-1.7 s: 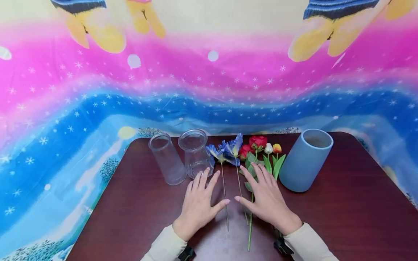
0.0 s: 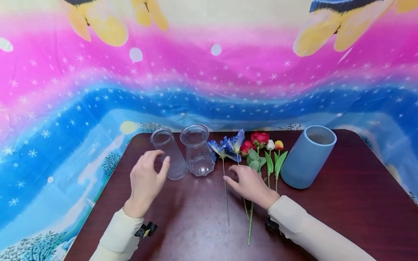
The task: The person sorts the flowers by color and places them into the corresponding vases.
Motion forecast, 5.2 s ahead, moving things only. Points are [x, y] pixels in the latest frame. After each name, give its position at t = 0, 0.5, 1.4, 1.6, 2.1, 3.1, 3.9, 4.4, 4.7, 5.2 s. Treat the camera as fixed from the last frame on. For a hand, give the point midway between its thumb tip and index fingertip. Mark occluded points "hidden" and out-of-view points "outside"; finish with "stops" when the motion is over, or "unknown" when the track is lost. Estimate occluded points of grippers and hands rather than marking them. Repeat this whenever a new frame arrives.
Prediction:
blue iris flower: [222, 154] [222, 154] [222, 154] [222, 154] [222, 154] [222, 154] [223, 146] [223, 143] [224, 141] [226, 136]
left hand: [167, 155] [152, 141] [154, 134] [155, 134] [152, 137] stops
right hand: [228, 175] [227, 176] [225, 176] [225, 177] [226, 177] [228, 179] [233, 171] [232, 169] [231, 168] [232, 165]

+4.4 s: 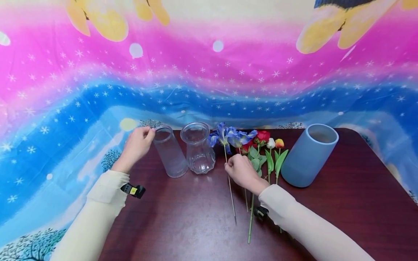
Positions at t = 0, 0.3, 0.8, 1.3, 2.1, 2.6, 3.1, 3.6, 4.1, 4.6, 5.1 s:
blue iris flower: [224, 141] [225, 139] [227, 134] [232, 127] [236, 118] [239, 111] [254, 108] [269, 112] [274, 113] [276, 115] [273, 111]
right hand: [233, 167] [232, 166] [233, 163] [236, 160] [234, 154] [233, 149] [236, 145] [236, 144] [236, 142] [236, 137] [231, 132]

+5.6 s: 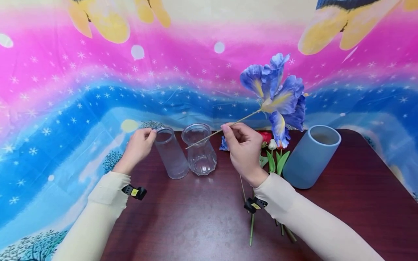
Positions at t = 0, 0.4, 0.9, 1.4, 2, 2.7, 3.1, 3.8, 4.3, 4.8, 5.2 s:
blue iris flower: [265, 107] [257, 102] [248, 95] [239, 90] [219, 86] [204, 86] [196, 89] [181, 96] [170, 103] [164, 109] [160, 109]
right hand: [225, 127] [218, 123] [211, 117] [204, 113] [191, 110] [182, 115] [178, 117] [170, 125] [168, 133] [169, 139] [165, 141]

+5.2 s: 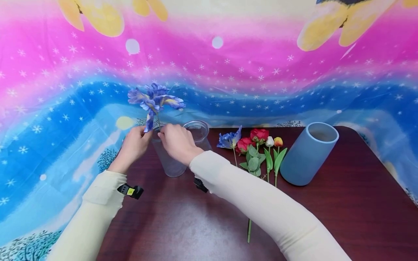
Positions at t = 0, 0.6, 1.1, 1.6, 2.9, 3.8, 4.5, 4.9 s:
blue iris flower: [156, 106] [154, 108] [155, 109] [158, 114] [162, 119] stops
right hand: [162, 139] [162, 138] [162, 138] [163, 139] [174, 141] [200, 140] [221, 138] [228, 141]

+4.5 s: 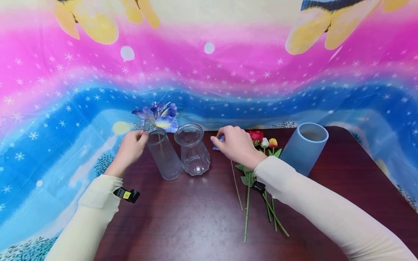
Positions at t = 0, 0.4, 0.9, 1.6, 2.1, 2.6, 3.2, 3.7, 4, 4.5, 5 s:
blue iris flower: [219, 145] [219, 145] [219, 145] [219, 145] [219, 145] [219, 145] [228, 146] [226, 143] [226, 142] [224, 139] [224, 137]
right hand: [215, 140] [222, 142] [230, 150] [235, 163] [235, 168] [235, 172] [236, 173] [237, 169] [237, 168] [235, 168] [234, 166]

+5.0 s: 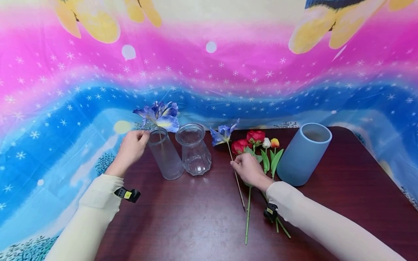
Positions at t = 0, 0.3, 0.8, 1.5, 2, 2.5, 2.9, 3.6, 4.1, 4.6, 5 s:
blue iris flower: [227, 138] [228, 134] [229, 129] [229, 121] [230, 115] [233, 111] [236, 107] [243, 102] [248, 97] [252, 100] [247, 103]
right hand: [236, 166] [235, 164] [235, 162] [233, 157] [232, 154] [232, 152] [231, 150] [229, 145] [226, 139] [219, 136] [212, 134]

